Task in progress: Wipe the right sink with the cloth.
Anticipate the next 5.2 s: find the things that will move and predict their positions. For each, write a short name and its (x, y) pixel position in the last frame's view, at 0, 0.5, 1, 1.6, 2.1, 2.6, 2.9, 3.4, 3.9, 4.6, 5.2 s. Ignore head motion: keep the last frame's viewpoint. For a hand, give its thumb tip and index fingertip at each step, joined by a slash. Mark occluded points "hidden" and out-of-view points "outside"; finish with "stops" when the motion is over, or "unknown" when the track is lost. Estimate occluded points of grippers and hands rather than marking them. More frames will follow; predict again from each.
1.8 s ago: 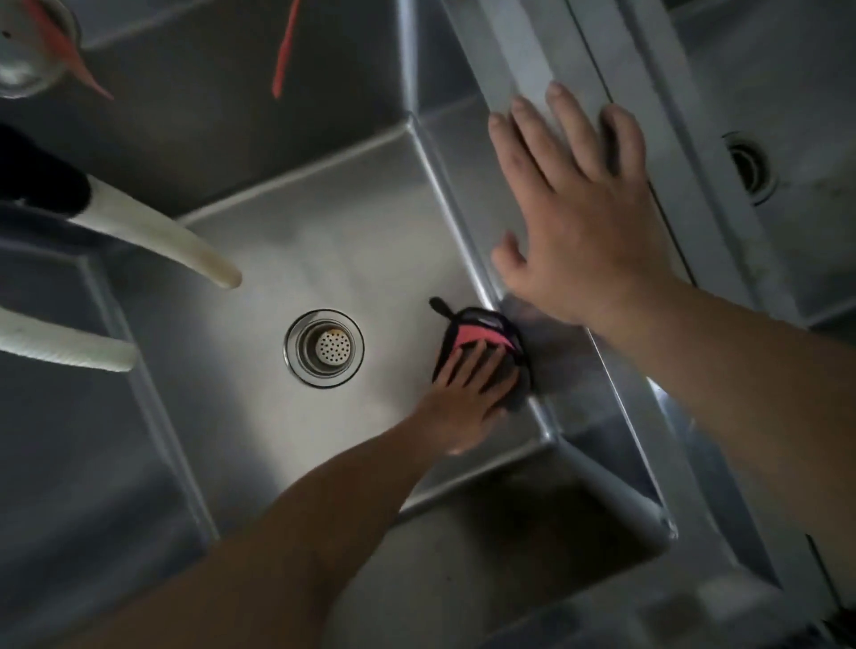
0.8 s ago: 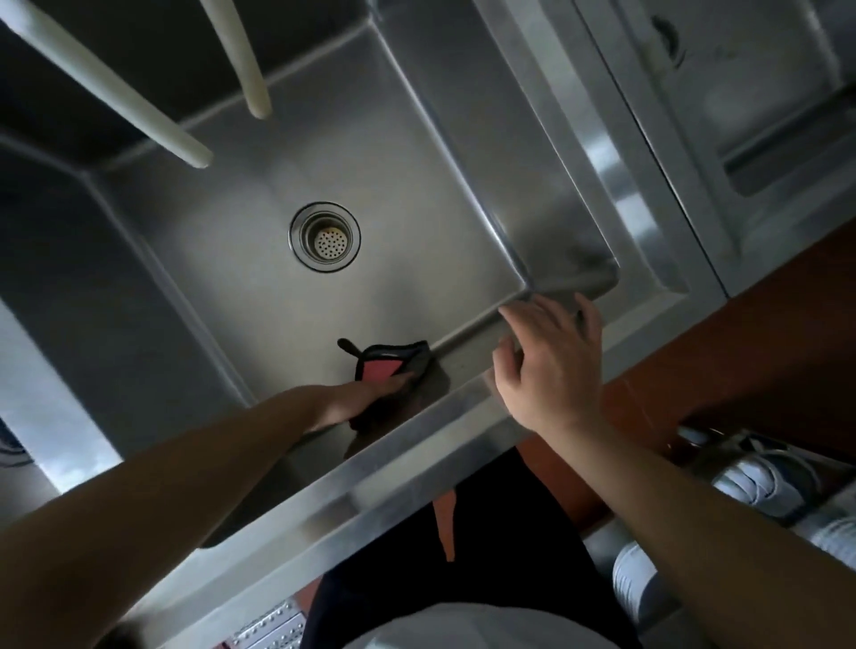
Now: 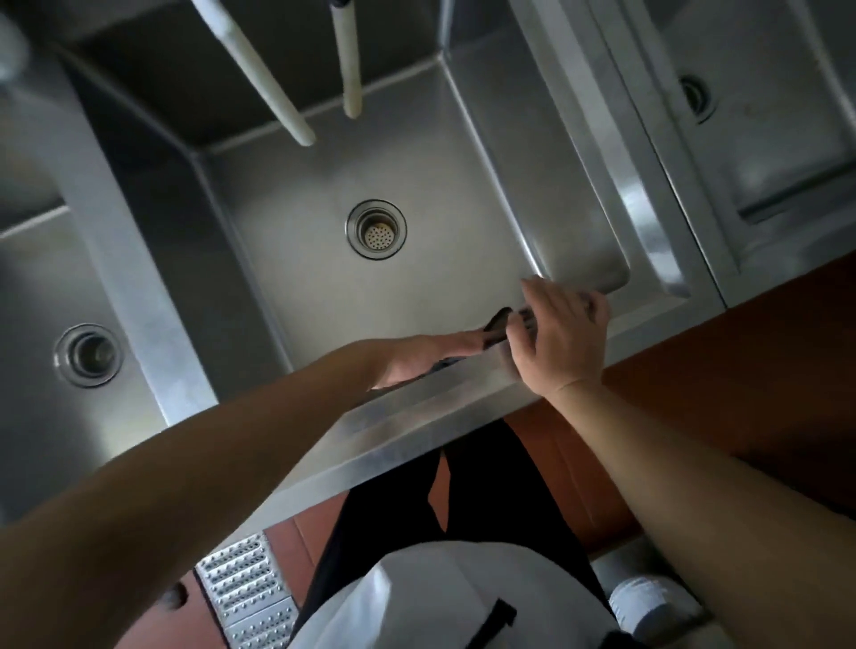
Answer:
gray and pink cloth: (498, 327) (370, 427) (423, 378) (439, 355) (470, 319) (438, 233) (426, 234) (398, 234) (325, 245) (296, 236) (301, 222)
perforated metal drain strainer: (377, 233) (377, 233) (377, 233) (377, 233) (377, 233) (377, 233) (374, 231) (366, 238) (337, 239) (294, 242) (299, 224)
left hand: (488, 342)/(504, 338) (361, 483)/(399, 428) (288, 446)/(304, 410) (343, 391)/(342, 389) (352, 271)/(343, 267) (366, 240)/(329, 209) (355, 236)/(351, 232) (358, 240)/(348, 231) (320, 275)/(323, 257) (303, 254)/(289, 253) (284, 225)/(274, 206)
right hand: (516, 314)/(522, 290) (374, 391)/(396, 404) (425, 383)/(440, 369) (446, 354)/(419, 337) (469, 318)/(469, 314) (447, 258)/(436, 249) (442, 243)/(432, 236) (394, 229)/(394, 216) (348, 264)/(326, 237) (328, 244)/(302, 229) (337, 242)/(336, 213)

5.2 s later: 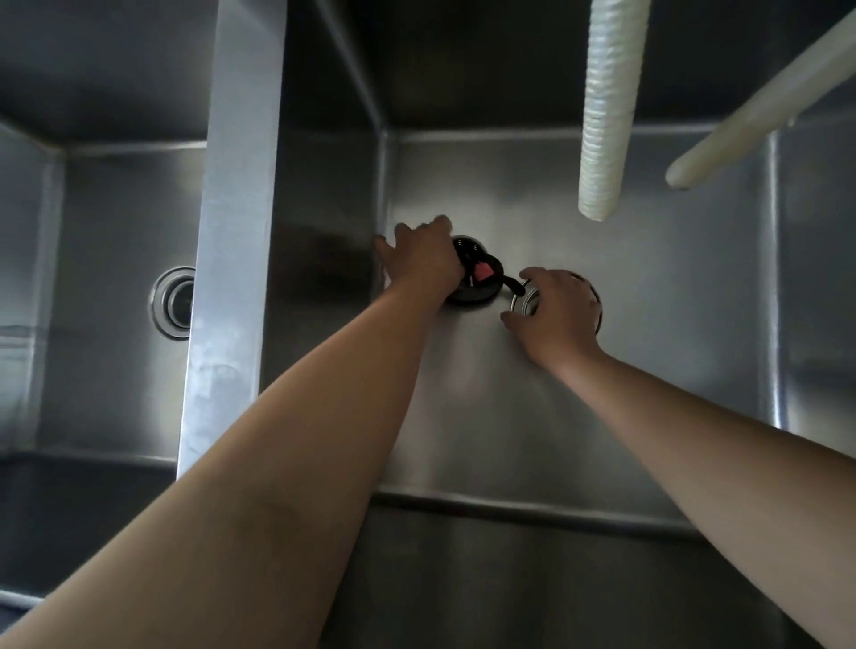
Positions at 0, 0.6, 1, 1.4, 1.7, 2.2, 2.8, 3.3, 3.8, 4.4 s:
gray and pink cloth: (473, 270) (512, 330) (558, 356) (558, 402) (557, 441) (556, 423) (526, 423) (526, 423) (526, 423) (501, 402)
perforated metal drain strainer: (468, 268) (540, 312) (589, 351) (595, 381) (576, 401) (588, 407) (589, 354) (556, 308) (552, 315) (552, 315)
left hand: (450, 263)/(449, 234) (496, 298)/(518, 283) (543, 342)/(547, 294) (560, 406)/(574, 355) (556, 411)/(591, 406) (548, 436)/(568, 389) (523, 357)/(509, 339) (533, 311)/(534, 294) (509, 313)/(508, 311) (451, 388)/(482, 379)
right hand: (505, 315)/(521, 276) (556, 297)/(540, 287) (620, 369)/(579, 321) (636, 397)/(585, 348) (616, 444)/(585, 361) (613, 390)/(586, 394) (611, 335)/(595, 349) (619, 310)/(614, 321) (591, 392)/(585, 376) (529, 395)/(540, 385)

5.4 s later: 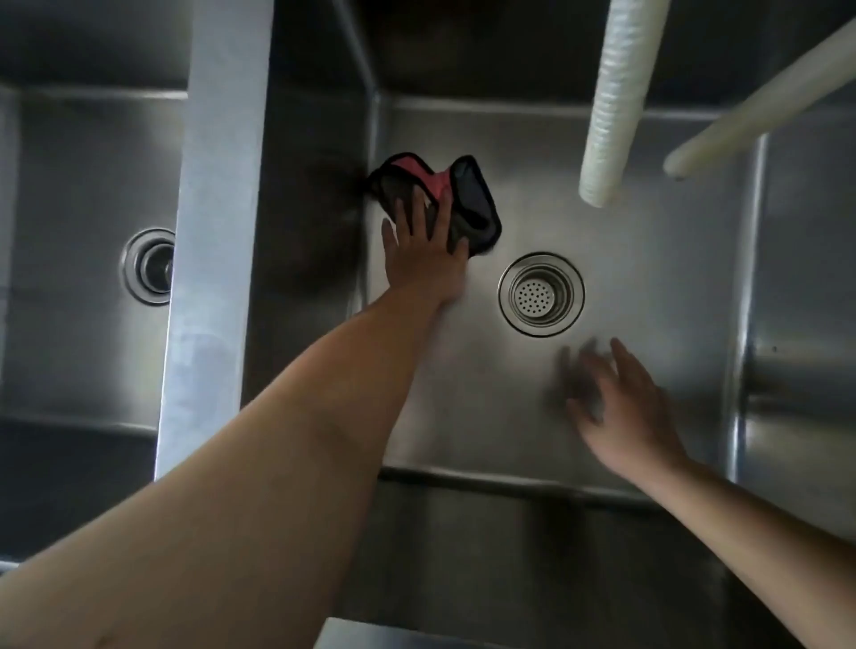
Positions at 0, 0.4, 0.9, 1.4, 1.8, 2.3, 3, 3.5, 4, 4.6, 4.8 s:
gray and pink cloth: (439, 201) (477, 352) (470, 505) outside hidden hidden hidden outside outside hidden outside
left hand: (461, 241)/(439, 194) (463, 404)/(485, 355) (474, 489)/(477, 480) unknown
right hand: (569, 401)/(581, 352) (578, 437)/(586, 381) (629, 532)/(623, 479) outside unknown

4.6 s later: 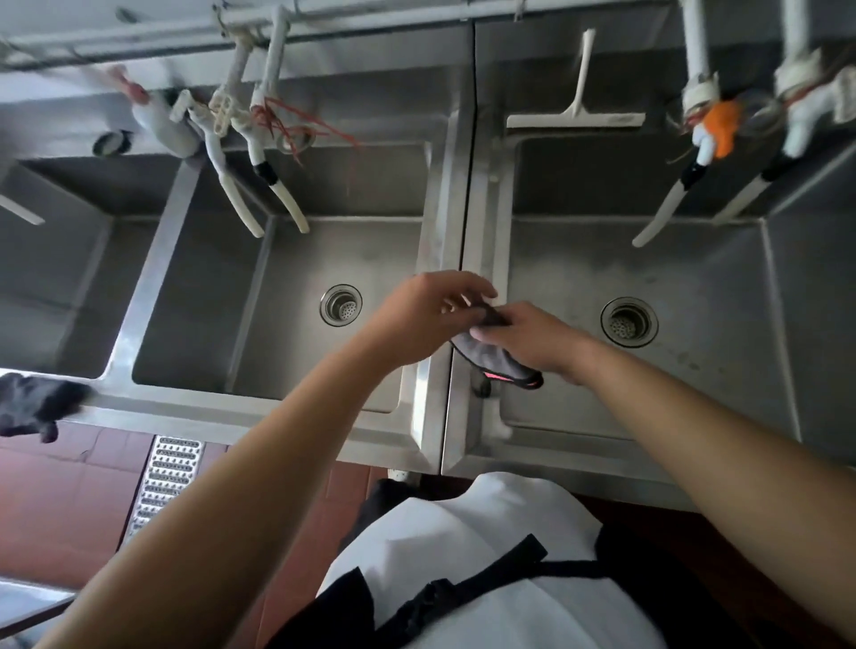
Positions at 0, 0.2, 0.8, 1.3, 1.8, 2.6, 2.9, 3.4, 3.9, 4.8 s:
gray and pink cloth: (492, 353) (519, 269) (486, 328) (491, 232) (499, 147) (483, 328) (449, 203) (449, 288) (526, 345) (745, 318)
left hand: (478, 311)/(488, 291) (434, 314)/(428, 283) (406, 366)/(382, 339) (429, 300)/(410, 285) (437, 293)/(417, 278) (429, 304)/(406, 286) (431, 307)/(407, 287) (408, 336)/(410, 305) (480, 366)/(514, 289) (711, 299)/(734, 277)
right hand: (472, 329)/(472, 339) (517, 239)/(510, 244) (456, 358)/(467, 325) (466, 255)/(494, 225) (475, 167)/(495, 140) (488, 346)/(485, 328) (437, 212)/(444, 199) (434, 320)/(433, 290) (536, 318)/(517, 310) (762, 299)/(743, 292)

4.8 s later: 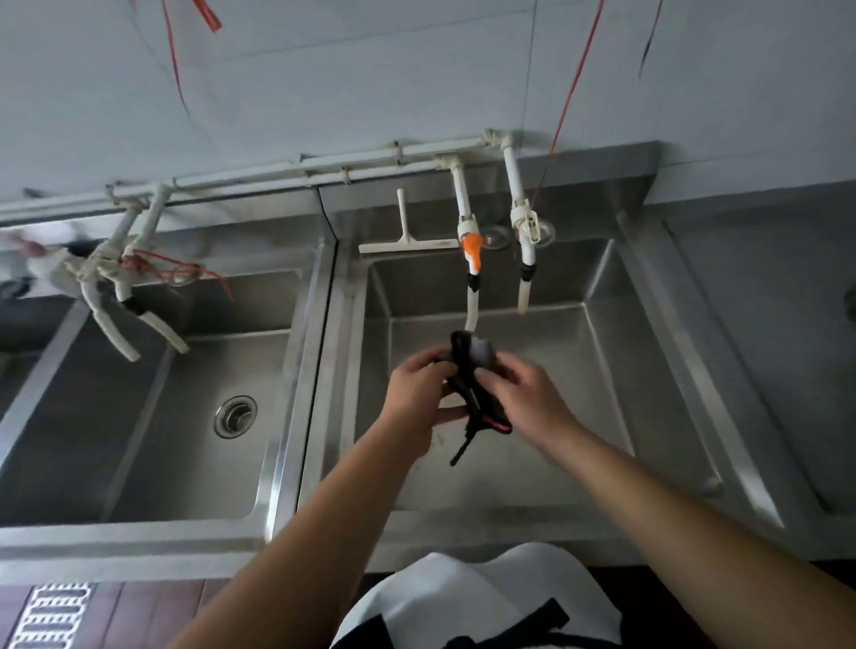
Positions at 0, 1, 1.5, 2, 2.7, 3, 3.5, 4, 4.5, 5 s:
gray and pink cloth: (476, 384) (435, 353) (415, 327) (421, 439) (443, 431) (455, 375) (413, 388) (415, 482) (499, 461) (490, 448)
left hand: (453, 373)/(465, 354) (349, 332)/(334, 307) (347, 337)/(336, 312) (345, 338)/(335, 311) (345, 338)/(335, 310) (345, 338)/(335, 311) (345, 338)/(336, 311) (349, 364)/(340, 338) (403, 432)/(403, 410) (437, 479)/(434, 458)
right hand: (479, 369)/(470, 365) (441, 360)/(434, 353) (395, 343)/(397, 327) (413, 465)/(406, 451) (426, 463)/(429, 442) (436, 403)/(441, 384) (399, 417)/(395, 391) (434, 509)/(406, 508) (505, 494)/(485, 478) (486, 485)/(471, 458)

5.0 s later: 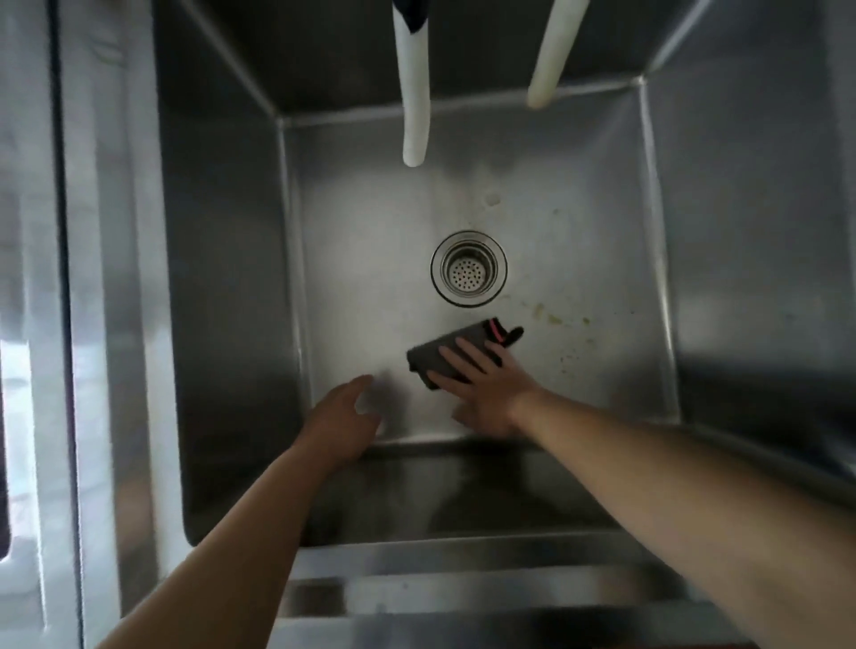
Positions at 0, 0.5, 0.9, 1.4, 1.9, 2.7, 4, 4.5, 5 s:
gray and pink cloth: (457, 351) (448, 336) (419, 156) (511, 235) (459, 175) (422, 217) (534, 275) (505, 133) (607, 197)
left hand: (373, 415)/(370, 375) (353, 336)/(340, 296) (356, 342)/(344, 304) (360, 338)/(347, 306) (361, 337)/(346, 306) (363, 337)/(346, 304) (568, 318)/(553, 274) (537, 165)/(515, 128) (634, 235)/(642, 196)
right hand: (449, 407)/(429, 365) (439, 389)/(418, 349) (399, 197)/(395, 165) (474, 269)/(485, 227) (423, 225)/(433, 179) (415, 275)/(400, 236) (761, 160)/(792, 77) (801, 161)/(847, 72) (809, 159)/(849, 73)

